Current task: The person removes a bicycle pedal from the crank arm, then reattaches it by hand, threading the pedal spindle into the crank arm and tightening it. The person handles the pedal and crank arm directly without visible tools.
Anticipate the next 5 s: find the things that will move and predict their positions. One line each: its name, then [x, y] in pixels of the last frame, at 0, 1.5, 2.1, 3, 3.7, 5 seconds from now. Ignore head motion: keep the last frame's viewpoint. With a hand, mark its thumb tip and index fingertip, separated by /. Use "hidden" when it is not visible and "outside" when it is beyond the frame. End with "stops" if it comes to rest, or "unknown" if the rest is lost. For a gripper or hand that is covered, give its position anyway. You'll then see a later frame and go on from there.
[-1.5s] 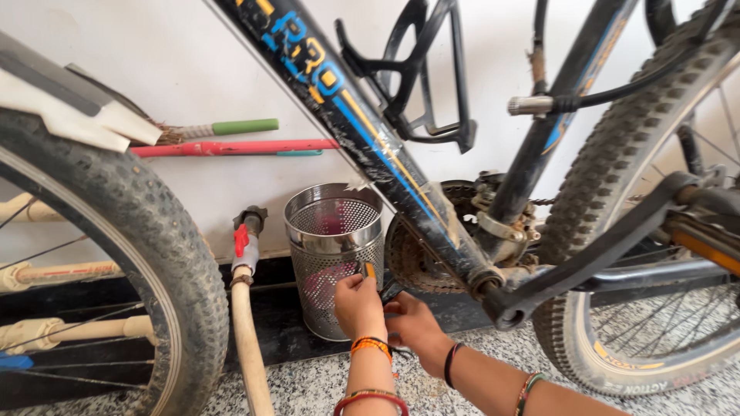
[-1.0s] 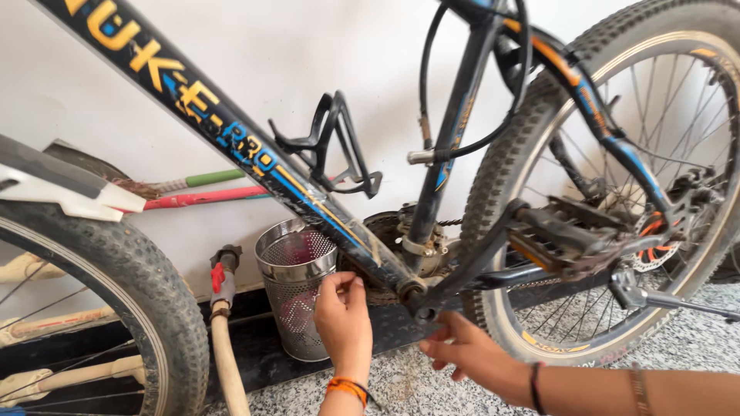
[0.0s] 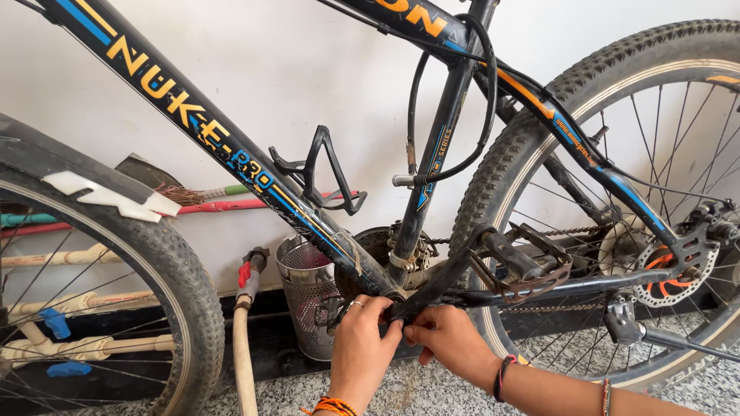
black metal cage bicycle pedal: [517, 259] [517, 259] [517, 259] [517, 259] [517, 259] [493, 276]
left hand: [397, 323]/[387, 305] [411, 273]/[413, 266] [414, 276]/[406, 266] [399, 278]/[404, 269] [396, 277]/[401, 269] [398, 294]/[405, 281]
right hand: [408, 331]/[410, 339] [442, 280]/[433, 263] [431, 304]/[412, 260] [443, 306]/[424, 264] [451, 273]/[431, 250] [441, 286]/[440, 277]

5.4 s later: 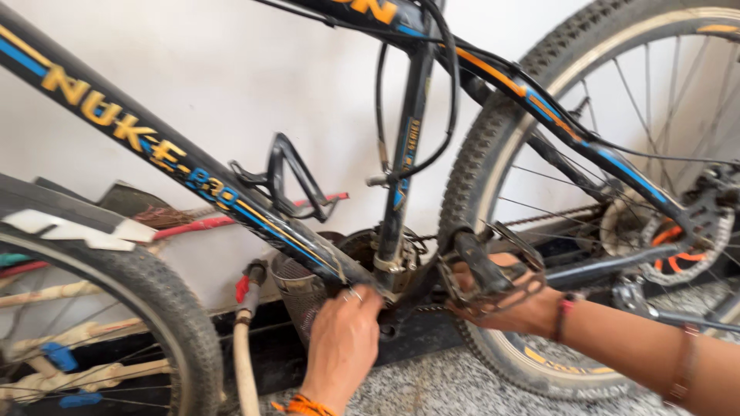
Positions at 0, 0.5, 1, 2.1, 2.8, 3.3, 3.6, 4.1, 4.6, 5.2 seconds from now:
black metal cage bicycle pedal: [488, 272] [516, 258] [489, 268] [491, 266] [491, 268] [479, 264] [482, 267] [485, 265] [490, 268] [492, 263]
left hand: [371, 318]/[377, 305] [359, 310]/[369, 265] [387, 316]/[383, 262] [388, 315]/[393, 272] [439, 387]/[442, 365] [440, 336]/[411, 308] [437, 331]/[427, 322] [472, 340]/[431, 286] [419, 315]/[391, 286] [459, 281]/[435, 288]
right hand: [459, 302]/[464, 286] [496, 291]/[472, 279] [468, 313]/[449, 282] [451, 305]/[415, 268] [455, 304]/[453, 294] [442, 303]/[430, 287] [460, 300]/[452, 286] [443, 276]/[437, 273] [459, 289]/[453, 277] [451, 303]/[443, 285]

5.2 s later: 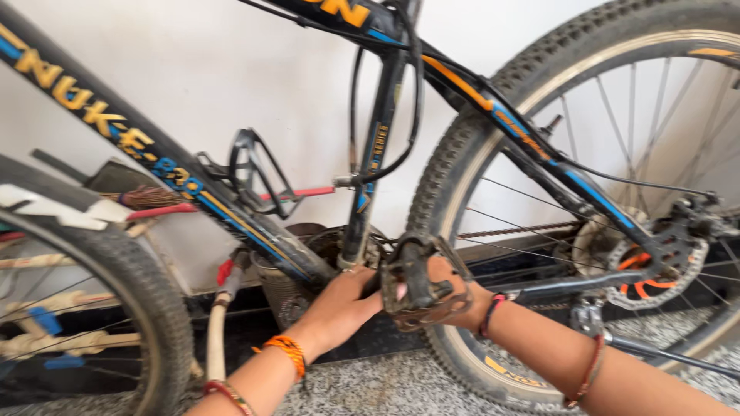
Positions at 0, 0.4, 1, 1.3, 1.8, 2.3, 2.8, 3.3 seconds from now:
left hand: [400, 293]/[384, 296] [392, 317]/[387, 304] [386, 309]/[396, 303] [386, 309]/[399, 309] [382, 309]/[394, 312] [383, 310]/[391, 300] [387, 330]/[390, 323] [393, 313]/[385, 309]

